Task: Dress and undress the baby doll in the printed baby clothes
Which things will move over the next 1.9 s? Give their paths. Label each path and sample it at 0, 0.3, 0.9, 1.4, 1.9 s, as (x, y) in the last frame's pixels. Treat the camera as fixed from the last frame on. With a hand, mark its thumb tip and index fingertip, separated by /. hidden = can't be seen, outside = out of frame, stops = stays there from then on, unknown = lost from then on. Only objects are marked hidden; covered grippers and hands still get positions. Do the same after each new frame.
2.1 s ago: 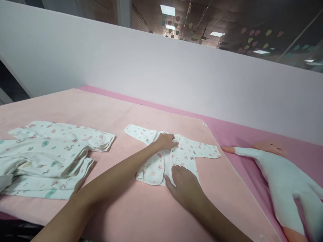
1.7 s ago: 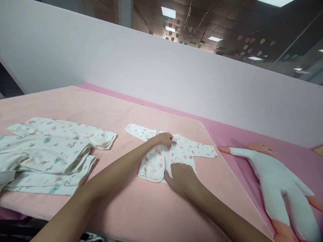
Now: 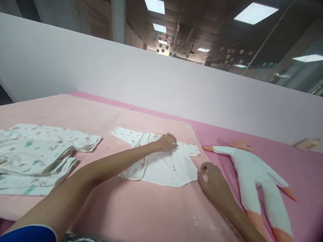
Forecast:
white printed baby shirt: (161, 161) (160, 162) (158, 156) stops
left hand: (178, 145)/(177, 143) (175, 150)/(177, 143) (151, 143)/(143, 141) (157, 142)/(151, 142) (147, 132)/(145, 131)
right hand: (199, 171)/(200, 170) (181, 186)/(175, 167) (141, 169)/(147, 175) (153, 169)/(159, 176) (131, 145)/(134, 152)

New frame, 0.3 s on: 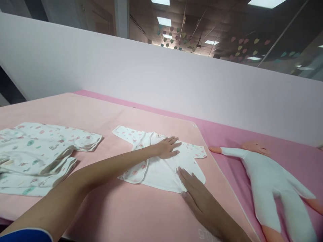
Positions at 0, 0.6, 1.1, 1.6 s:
white printed baby shirt: (163, 165) (160, 158) stops
left hand: (179, 152)/(181, 143) (153, 143)/(145, 140) (159, 142)/(154, 143) (149, 131)/(148, 130)
right hand: (184, 192)/(178, 172) (141, 172)/(148, 179) (154, 172)/(160, 180) (129, 147)/(133, 155)

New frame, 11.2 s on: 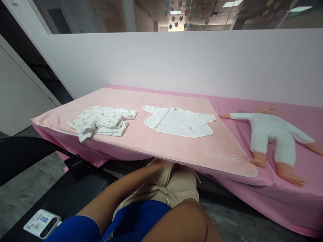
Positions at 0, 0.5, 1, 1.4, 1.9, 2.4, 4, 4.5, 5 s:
baby doll: (271, 129) (271, 129) (271, 129) (271, 129) (271, 129) (271, 129) hidden (273, 133) (205, 119)
left hand: (174, 159)/(174, 162) (176, 160)/(177, 161) (163, 167)/(174, 167) (166, 109)/(165, 106) (163, 107)/(159, 107) (158, 109)/(156, 109) (213, 114)/(212, 109) (238, 116)/(232, 115) (181, 101)/(179, 101)

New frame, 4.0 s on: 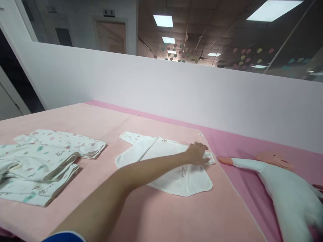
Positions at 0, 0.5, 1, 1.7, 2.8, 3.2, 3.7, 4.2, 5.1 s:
white printed baby shirt: (164, 168) (164, 168) (164, 168) (154, 163) (154, 165) (151, 165) (151, 162) (150, 161) (169, 164)
baby doll: hidden (286, 192) (199, 161) (185, 161) (187, 166) (187, 167) (186, 165) (175, 164) (157, 162)
left hand: (209, 159)/(207, 148) (242, 166)/(233, 160) (167, 139)/(165, 136) (152, 143)/(146, 134) (152, 146)/(147, 143) (148, 142)/(146, 142) (145, 136)/(143, 137) (147, 138)/(145, 139) (149, 133)/(146, 136)

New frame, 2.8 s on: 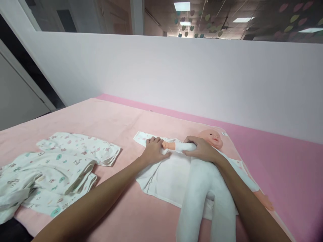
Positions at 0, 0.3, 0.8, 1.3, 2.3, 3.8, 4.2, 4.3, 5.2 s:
white printed baby shirt: (173, 175) (170, 175) (170, 174) (168, 174) (193, 183) (189, 176) (195, 181) (194, 181) (182, 169)
baby doll: (209, 176) (208, 176) (207, 174) (193, 171) (172, 166) (162, 161) (168, 164) (168, 166) (171, 164)
left hand: (169, 152)/(163, 148) (165, 147)/(162, 147) (161, 142)/(160, 143) (164, 145)/(162, 145) (166, 140)/(163, 143) (201, 154)/(192, 149) (207, 159)/(201, 151) (199, 157)/(197, 149) (143, 147)/(144, 140)
right hand: (186, 151)/(186, 147) (184, 152)/(183, 147) (182, 143)/(184, 142) unknown

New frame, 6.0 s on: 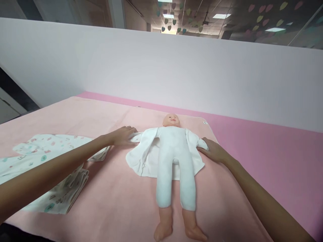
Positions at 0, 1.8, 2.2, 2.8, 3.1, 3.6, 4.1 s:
white printed baby shirt: (161, 152) (162, 149) (162, 149) (174, 152) (181, 153) (183, 157) (185, 158)
baby doll: (174, 149) hidden (166, 150) stops

